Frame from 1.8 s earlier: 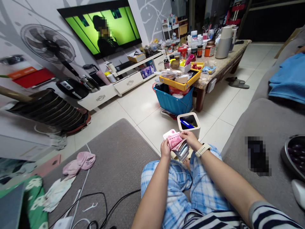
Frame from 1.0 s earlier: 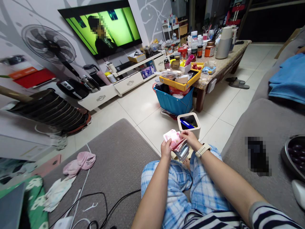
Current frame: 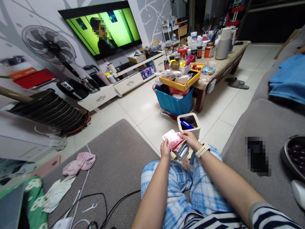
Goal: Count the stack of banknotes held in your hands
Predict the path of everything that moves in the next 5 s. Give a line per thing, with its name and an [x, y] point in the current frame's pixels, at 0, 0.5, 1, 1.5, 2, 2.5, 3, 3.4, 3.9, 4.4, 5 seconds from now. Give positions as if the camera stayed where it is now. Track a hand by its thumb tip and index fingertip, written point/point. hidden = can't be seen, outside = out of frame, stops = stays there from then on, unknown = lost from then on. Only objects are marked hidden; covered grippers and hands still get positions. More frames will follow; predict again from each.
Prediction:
left hand: [167, 137]/[170, 139] [168, 138]/[170, 139] [170, 138]/[171, 137] [168, 138]/[170, 138] [167, 138]/[170, 138] [168, 138]/[170, 139] [171, 137]/[173, 138] [169, 137]/[172, 138] [164, 137]/[173, 136] [170, 137]/[176, 137] [172, 141]/[170, 132]
right hand: [178, 135]/[182, 137] [179, 135]/[181, 137] [179, 136]/[181, 137] [179, 136]/[181, 137] [179, 136]/[182, 137] [179, 135]/[181, 137] [179, 138]/[180, 138] [179, 138]/[181, 138] [179, 141]/[177, 139] [179, 138]/[179, 135] [176, 144]/[175, 144]

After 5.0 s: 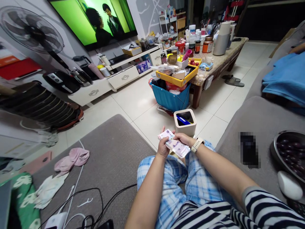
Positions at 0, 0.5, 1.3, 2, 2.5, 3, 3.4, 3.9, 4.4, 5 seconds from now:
stack of banknotes: [173, 143] [163, 142] [168, 156] stops
left hand: [168, 137]/[166, 127] [159, 136]/[153, 127] [163, 149]/[167, 139] [166, 150]/[171, 139] [163, 150]/[172, 142] [165, 150]/[173, 141] [164, 150]/[173, 142] [163, 149]/[172, 142] [159, 146]/[169, 140] [166, 151]/[166, 137]
right hand: [172, 140]/[171, 139] [170, 146]/[171, 138] [180, 176]/[177, 161] [179, 176]/[176, 158] [177, 170]/[178, 159] [177, 170]/[178, 158] [178, 169]/[179, 157] [177, 170]/[178, 157] [173, 177]/[168, 155] [175, 158]/[175, 149]

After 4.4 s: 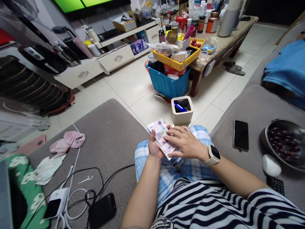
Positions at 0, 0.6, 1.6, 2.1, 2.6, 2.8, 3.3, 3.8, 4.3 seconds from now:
stack of banknotes: [163, 139] [163, 140] [167, 141] [166, 143] [163, 141] [164, 140] [164, 140] [169, 139] [169, 124]
left hand: [155, 130]/[165, 124] [162, 135]/[162, 122] [161, 136]/[164, 123] [158, 132]/[166, 123] [160, 135]/[164, 125] [160, 134]/[164, 124] [161, 134]/[166, 124] [166, 132]/[171, 125] [167, 120]/[166, 119]
right hand: [168, 158]/[164, 138] [171, 141]/[171, 133] [170, 137]/[172, 140] [169, 135]/[168, 141] [170, 146]/[173, 138] [172, 154]/[173, 142] [171, 153]/[172, 142] [166, 128]/[167, 129] [169, 118]/[168, 117]

